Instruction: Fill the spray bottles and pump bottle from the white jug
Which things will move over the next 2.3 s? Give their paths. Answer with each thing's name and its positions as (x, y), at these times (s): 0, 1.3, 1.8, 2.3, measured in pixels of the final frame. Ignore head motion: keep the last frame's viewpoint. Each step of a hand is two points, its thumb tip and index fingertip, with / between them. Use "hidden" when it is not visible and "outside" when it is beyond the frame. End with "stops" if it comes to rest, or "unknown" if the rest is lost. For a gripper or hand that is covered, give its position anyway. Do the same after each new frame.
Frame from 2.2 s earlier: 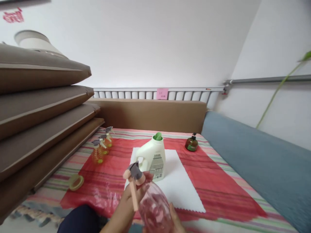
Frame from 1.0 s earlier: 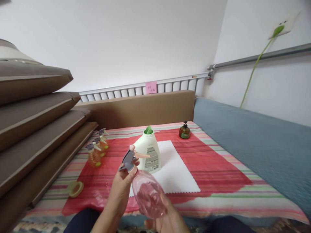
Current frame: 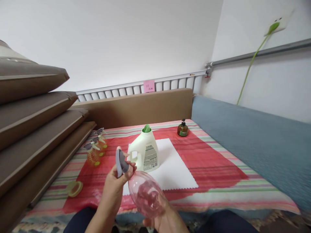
clear pink spray bottle: (147, 194) (155, 191) (169, 189) (182, 181)
grey and pink trigger spray head: (121, 162) (104, 153) (117, 145) (124, 145)
left hand: (131, 169)/(129, 162) (113, 153)/(113, 152) (120, 146)/(125, 143) (128, 146)/(132, 150)
right hand: (157, 192)/(146, 185) (164, 189)/(153, 188) (176, 186)/(165, 185) (184, 177)/(179, 177)

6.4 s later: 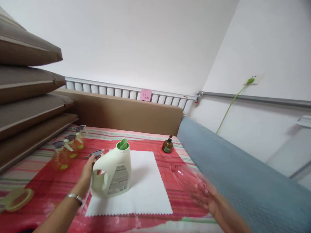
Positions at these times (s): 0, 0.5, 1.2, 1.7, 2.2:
clear pink spray bottle: (191, 181) (169, 206) (136, 213) (130, 213) (125, 219)
grey and pink trigger spray head: (96, 155) (107, 150) (77, 151) (87, 156) (106, 168)
white jug with green spout: (114, 171) (124, 163) stops
left hand: (98, 155)/(98, 164) (107, 149)/(108, 157) (80, 150)/(85, 148) (91, 161)/(98, 158) (106, 176)/(116, 177)
right hand: (206, 182)/(198, 173) (181, 202)/(169, 197) (147, 212)/(148, 203) (142, 216)/(143, 202) (141, 206)/(127, 207)

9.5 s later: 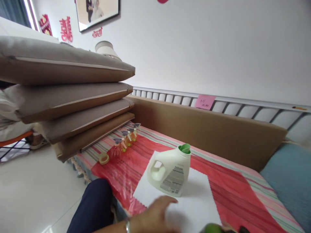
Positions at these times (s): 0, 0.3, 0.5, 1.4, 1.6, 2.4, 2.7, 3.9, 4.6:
green pump bottle: hidden (184, 222) (175, 210) (190, 193) (191, 193) (202, 199) (198, 199) (195, 200) (200, 197)
black pump head with tube: hidden (198, 206) (181, 188) (181, 164) (189, 165) (187, 165) (185, 166) (183, 167) (145, 154)
left hand: (172, 229)/(174, 200) outside/(183, 197) outside/(172, 186) (191, 172)/(186, 165) (194, 174)/(189, 161) (195, 174)/(188, 161) (193, 174)/(186, 163) (192, 181)/(185, 163) (148, 143)/(149, 145)

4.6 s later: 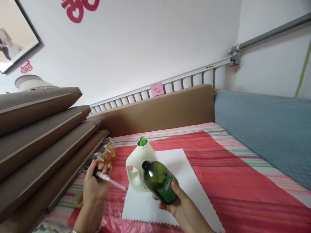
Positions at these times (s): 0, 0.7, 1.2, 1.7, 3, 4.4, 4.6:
white jug with green spout: (141, 164) (148, 163) (165, 161) (173, 158) (176, 159) (178, 160) (168, 159)
green pump bottle: (161, 182) (183, 163) (210, 140) (223, 140) (219, 138) (216, 141) (205, 150)
black pump head with tube: (99, 173) (129, 164) (150, 158) (158, 157) (162, 159) (163, 162) (155, 163)
left hand: (100, 161)/(100, 162) (132, 157)/(135, 154) (154, 152)/(156, 149) (162, 152)/(163, 145) (166, 154)/(168, 146) (166, 158)/(170, 149) (158, 158)/(161, 149)
right hand: (172, 180)/(163, 176) (195, 162)/(185, 160) (225, 137)/(214, 134) (237, 134)/(230, 131) (214, 144)/(223, 125) (213, 149)/(220, 127) unknown

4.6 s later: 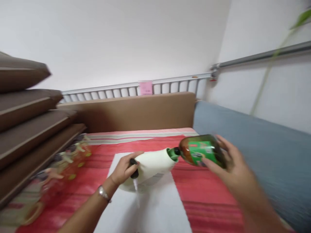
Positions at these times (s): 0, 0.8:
white jug with green spout: (150, 166) (125, 172)
green pump bottle: (188, 158) (152, 182)
black pump head with tube: (134, 169) (101, 177)
left hand: (138, 163)/(143, 153) (102, 168)/(110, 164)

